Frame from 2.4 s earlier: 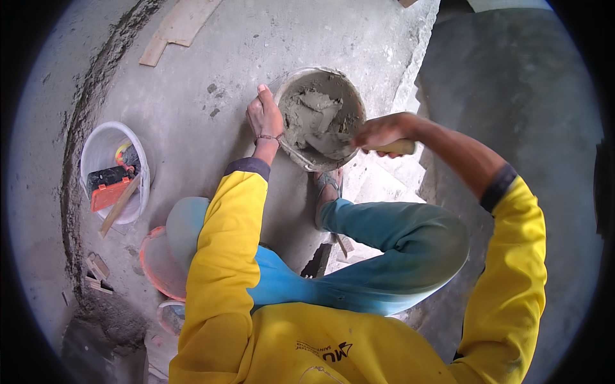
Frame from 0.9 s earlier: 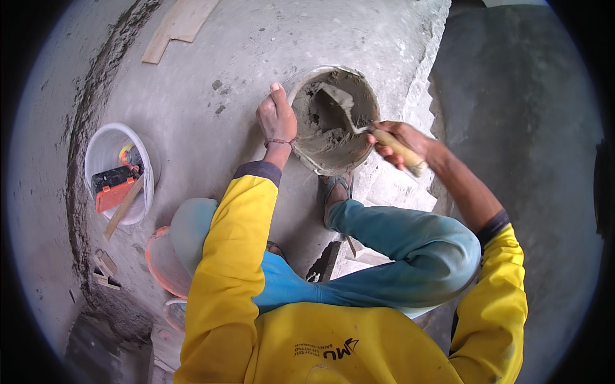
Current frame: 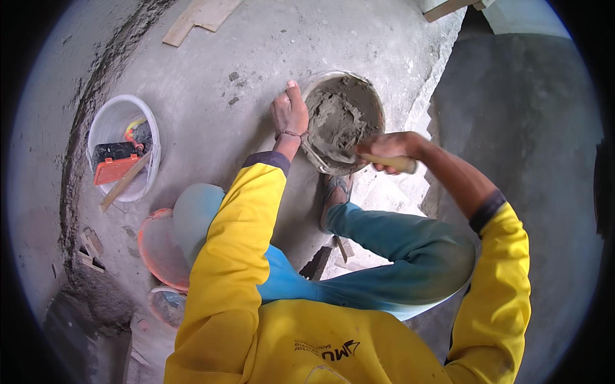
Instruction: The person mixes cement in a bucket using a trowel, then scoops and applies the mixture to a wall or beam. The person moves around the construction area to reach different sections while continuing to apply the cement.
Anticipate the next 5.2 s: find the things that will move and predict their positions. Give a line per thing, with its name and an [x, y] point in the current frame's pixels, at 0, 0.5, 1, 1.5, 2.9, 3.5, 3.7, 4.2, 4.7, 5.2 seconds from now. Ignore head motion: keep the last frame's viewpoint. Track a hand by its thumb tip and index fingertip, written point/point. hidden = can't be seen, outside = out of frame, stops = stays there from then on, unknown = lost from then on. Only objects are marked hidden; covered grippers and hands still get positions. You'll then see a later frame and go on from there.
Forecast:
grey cement mixing bucket: [340, 123] [335, 120] [333, 123] [333, 123] [333, 123] [333, 123] [333, 123] [333, 123] [340, 114] [355, 127]
trowel with wooden handle: [359, 156] [386, 136] [393, 123] [398, 129] [389, 129] [393, 119] [382, 106] [360, 96] [336, 127] [383, 113]
small blue plastic scoop cup: hidden [171, 295] [173, 294] [165, 296] [317, 124] [131, 302] [172, 313] hidden hidden hidden
left hand: [294, 81]/[298, 101] [300, 85]/[295, 83] [159, 297]/[155, 294] [170, 308]/[170, 307] [299, 124]/[308, 124] [137, 319]/[137, 317] [171, 325]/[170, 322] [140, 240]/[136, 233] [287, 74]/[283, 88] [323, 74]/[317, 85]
right hand: [360, 150]/[366, 162] [386, 137]/[397, 138] [399, 126]/[407, 122] [405, 136]/[413, 132] [395, 137]/[403, 137] [406, 127]/[406, 123] [388, 117]/[387, 109] [373, 120]/[370, 111] [339, 139]/[341, 126] [387, 124]/[388, 117]

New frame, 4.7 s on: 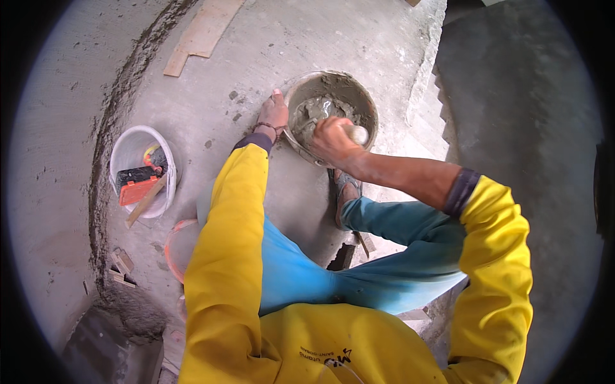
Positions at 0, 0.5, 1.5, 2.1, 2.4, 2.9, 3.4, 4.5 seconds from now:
grey cement mixing bucket: [331, 115] [345, 124] [339, 126] [341, 122] [340, 124] [337, 126] [339, 125] [345, 121]
trowel with wooden handle: [332, 128] [377, 107] [380, 126] [372, 102] [370, 126] [364, 139] [352, 127] [358, 133]
left hand: [279, 88]/[280, 101] [310, 81]/[309, 92] [287, 95]/[294, 99] [292, 85]/[299, 93] [297, 85]/[302, 94] [293, 90]/[301, 96] [291, 94]/[298, 98] [301, 75]/[305, 82]
right hand: [337, 139]/[336, 126] [382, 117]/[383, 110] [380, 124]/[384, 131] [381, 122]/[382, 118] [377, 132]/[381, 130] [366, 148]/[371, 150] [355, 121]/[357, 139] [370, 141]/[365, 130]

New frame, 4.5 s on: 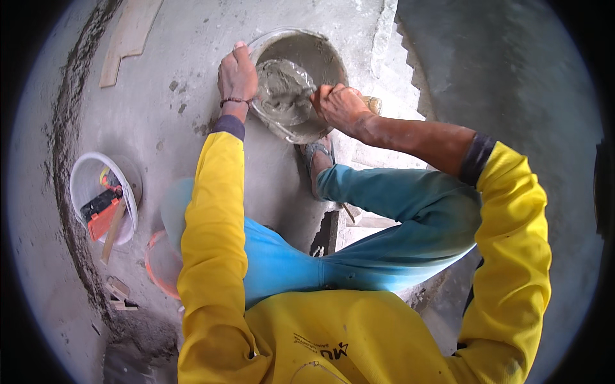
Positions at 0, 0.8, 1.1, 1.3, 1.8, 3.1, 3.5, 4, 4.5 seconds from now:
trowel with wooden handle: [318, 94] [307, 68] [317, 73] [322, 68] [311, 123] [301, 101] [322, 72] [323, 48] [317, 123]
left hand: [239, 44]/[247, 50] [236, 42]/[245, 49] [238, 41]/[247, 51] [252, 42]/[257, 55] [230, 56]/[241, 61] [227, 54]/[238, 59] [237, 49]/[247, 58] [252, 43]/[259, 56] [230, 58]/[243, 62]
right hand: [333, 101]/[326, 89] [322, 81]/[321, 71] [334, 78]/[334, 71] [337, 80]/[332, 73] [303, 121]/[312, 129] [323, 104]/[327, 95] [336, 83]/[338, 76] [340, 65]/[343, 58] [313, 123]/[319, 128]

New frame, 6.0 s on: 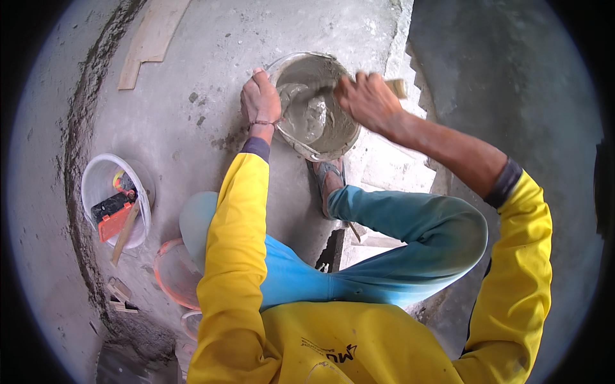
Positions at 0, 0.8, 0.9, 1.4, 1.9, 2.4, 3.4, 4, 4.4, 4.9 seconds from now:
grey cement mixing bucket: [315, 106] [310, 108] [312, 109] [315, 105] [315, 107] [321, 111] [319, 109] [313, 109] [319, 115] [303, 110]
trowel with wooden handle: [338, 89] [330, 123] [336, 85] [338, 125] [337, 119] [340, 103] [338, 123] [334, 93] [325, 128] [330, 100]
left hand: [257, 67]/[265, 75] [252, 76]/[263, 80] [254, 75]/[263, 82] [257, 70]/[267, 80] [258, 73]/[267, 79] [275, 71]/[280, 84] [266, 76]/[273, 88] [263, 75]/[269, 84] [269, 80]/[273, 89] [246, 80]/[245, 93]
right hand: [358, 101]/[347, 89] [337, 131]/[337, 126] [342, 103]/[343, 97] [343, 141]/[343, 137] [349, 137]/[351, 128] [351, 119]/[353, 113] [345, 141]/[346, 137] [340, 107]/[349, 98] [327, 144]/[329, 139] [348, 119]/[340, 108]

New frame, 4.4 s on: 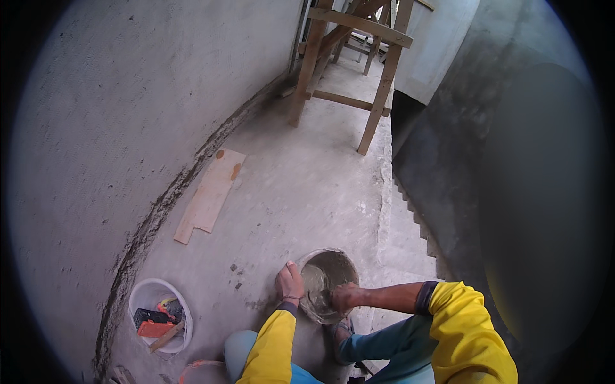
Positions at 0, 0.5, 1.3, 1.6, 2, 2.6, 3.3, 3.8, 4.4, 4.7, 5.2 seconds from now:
grey cement mixing bucket: [327, 286] [316, 285] [312, 276] [371, 140] hidden outside [504, 69] [485, 71] [463, 79] [481, 105] [488, 136]
trowel with wooden handle: [334, 296] [335, 274] [366, 288] [443, 233] [536, 160] [545, 72] [582, 105] [532, 89] [525, 94] [521, 76] [521, 109]
left hand: [289, 262]/[293, 269] [273, 261]/[272, 270] [319, 229]/[315, 261] outside unknown
right hand: [337, 307]/[338, 304] [350, 286]/[343, 279] [384, 293]/[372, 281] [465, 256]/[447, 223] [549, 183]/[537, 154] [550, 71]/[559, 97] unknown

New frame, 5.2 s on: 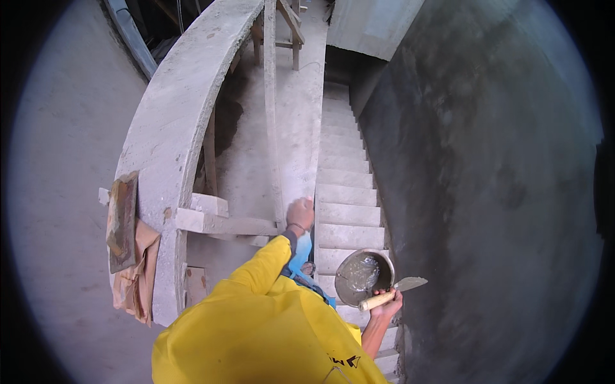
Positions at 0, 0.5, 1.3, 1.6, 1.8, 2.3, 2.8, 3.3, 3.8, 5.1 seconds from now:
grey cement mixing bucket: [364, 277] [371, 234] [312, 115] [299, 111] [288, 109] [239, 99] [200, 103] [192, 109] stops
trowel with wooden handle: [394, 291] [399, 218] [325, 98] [305, 95] [287, 92] [239, 86] [196, 92] [181, 101] [187, 100] [199, 113]
left hand: [312, 200]/[309, 206] [268, 117]/[255, 112] [291, 137]/[285, 136] [262, 146]/[260, 148] [251, 150]/[250, 152] [219, 116]/[219, 119] [217, 121]/[219, 128] [209, 115]/[212, 120] [211, 112]/[208, 119] [199, 107]/[197, 113]
right hand: [398, 291]/[393, 290] [403, 216]/[398, 217] [327, 97]/[324, 99] [306, 95]/[304, 97] [288, 91]/[287, 95] [239, 85]/[241, 89] [196, 91]/[200, 93] [180, 101]/[183, 102] [188, 100]/[189, 101] [200, 109]/[198, 110]

